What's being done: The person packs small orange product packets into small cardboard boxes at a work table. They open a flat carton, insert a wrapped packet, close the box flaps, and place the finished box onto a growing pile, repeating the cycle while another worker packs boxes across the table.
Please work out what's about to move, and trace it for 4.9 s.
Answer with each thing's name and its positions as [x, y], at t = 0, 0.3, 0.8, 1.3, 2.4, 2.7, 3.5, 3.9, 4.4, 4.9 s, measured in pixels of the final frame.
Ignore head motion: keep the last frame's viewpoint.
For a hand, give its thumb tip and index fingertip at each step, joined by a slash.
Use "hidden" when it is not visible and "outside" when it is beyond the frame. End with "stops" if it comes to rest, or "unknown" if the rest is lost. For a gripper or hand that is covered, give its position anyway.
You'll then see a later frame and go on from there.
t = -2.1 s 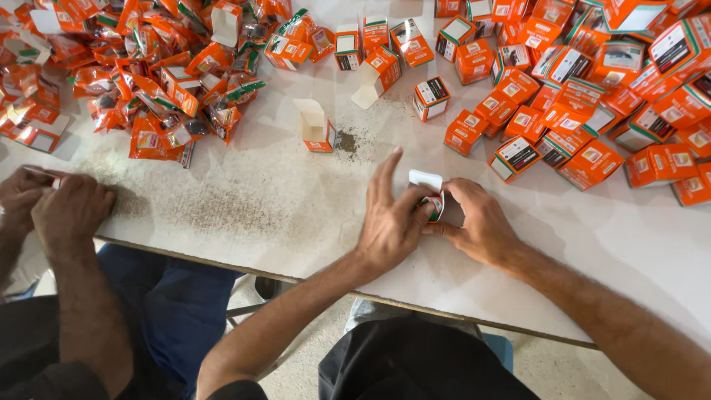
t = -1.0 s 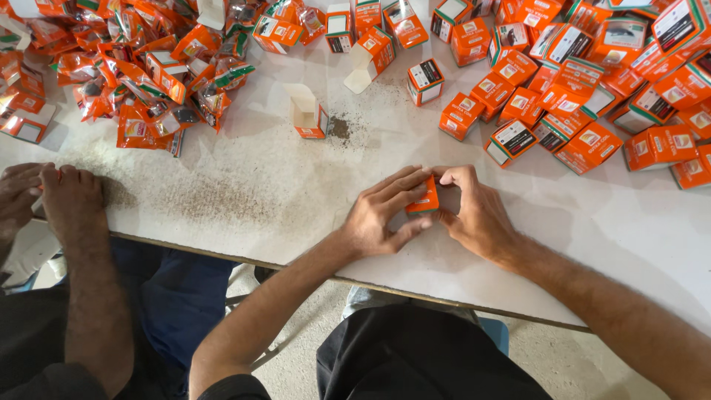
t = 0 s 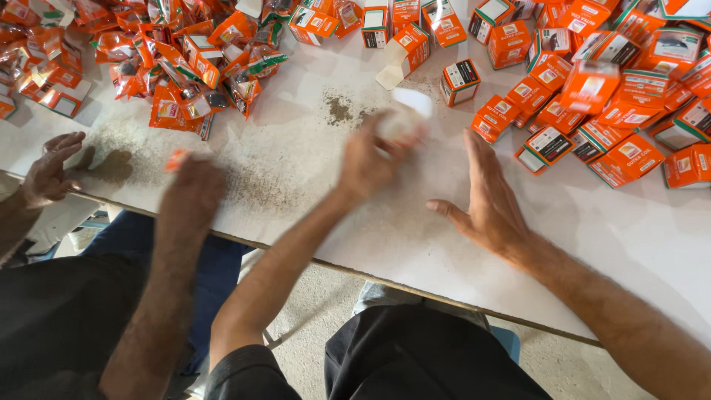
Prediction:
small orange carton: [402, 122] [450, 165] [449, 167] [442, 183] [435, 180] [433, 180] [442, 188] [439, 185] [469, 154] [527, 60]
small orange carton: [177, 161] [177, 161] [177, 161] [177, 161] [177, 161] [177, 161] [177, 161] [177, 161] [177, 161] [466, 111]
orange wrapped packet: [347, 17] [352, 30] [358, 46] [440, 187] [431, 175] [432, 174] hidden hidden hidden hidden
left hand: [412, 144]/[395, 112] [369, 16]/outside [360, 45]/[359, 25] [433, 207]/[451, 187] [442, 180]/[438, 171] [427, 169]/[436, 166] [421, 195]/[440, 174] [434, 205]/[439, 186] [413, 186]/[415, 161] [407, 70]/[380, 27]
right hand: [432, 202]/[473, 135] [447, 191]/[468, 143] [450, 192]/[460, 149] [444, 211]/[450, 174] [438, 207]/[444, 164] [448, 208]/[442, 173] [447, 204]/[461, 183] [444, 205]/[456, 174] [486, 172]/[474, 164] [440, 197]/[426, 167]

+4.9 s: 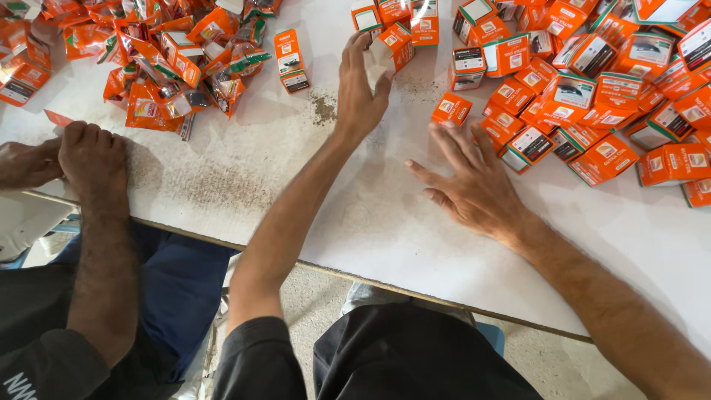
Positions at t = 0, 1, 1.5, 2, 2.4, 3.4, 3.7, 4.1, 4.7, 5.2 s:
small orange carton: [391, 49] [433, 167] [429, 176] [425, 175] [429, 172] [421, 176] [413, 174] [418, 175] [418, 176] [425, 177]
small orange carton: [451, 111] [476, 92] stops
orange wrapped packet: [228, 94] [234, 88] [304, 152] [431, 189] [438, 172] [429, 179] hidden hidden hidden hidden
left hand: [392, 69]/[365, 26] [262, 120]/[253, 98] [314, 153]/[308, 129] [399, 202]/[424, 176] [438, 186]/[433, 164] [410, 165]/[412, 164] [407, 165]/[413, 161] [398, 172]/[419, 163] [406, 163]/[414, 164] [416, 194]/[426, 167]
right hand: [426, 196]/[412, 167] [420, 190]/[441, 153] [418, 199]/[431, 161] [418, 210]/[427, 172] [419, 208]/[428, 172] [417, 206]/[440, 154] [422, 197]/[427, 161] [429, 198]/[427, 163] [422, 199]/[424, 162] [424, 200]/[431, 164]

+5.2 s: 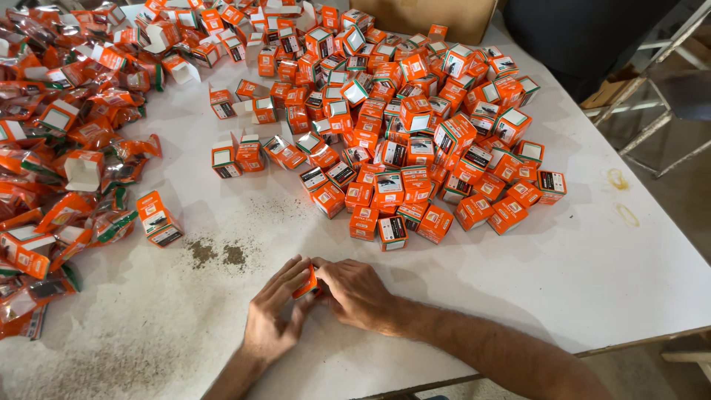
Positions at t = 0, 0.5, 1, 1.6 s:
small orange carton: [304, 281] [314, 280] [317, 285] [358, 211]
left hand: [309, 296]/[308, 271] [308, 296]/[307, 283] [313, 300]/[319, 278] [295, 275]/[290, 259]
right hand: [320, 299]/[312, 266] [317, 299]/[313, 268] [332, 298]/[308, 260] [353, 225]/[349, 186]

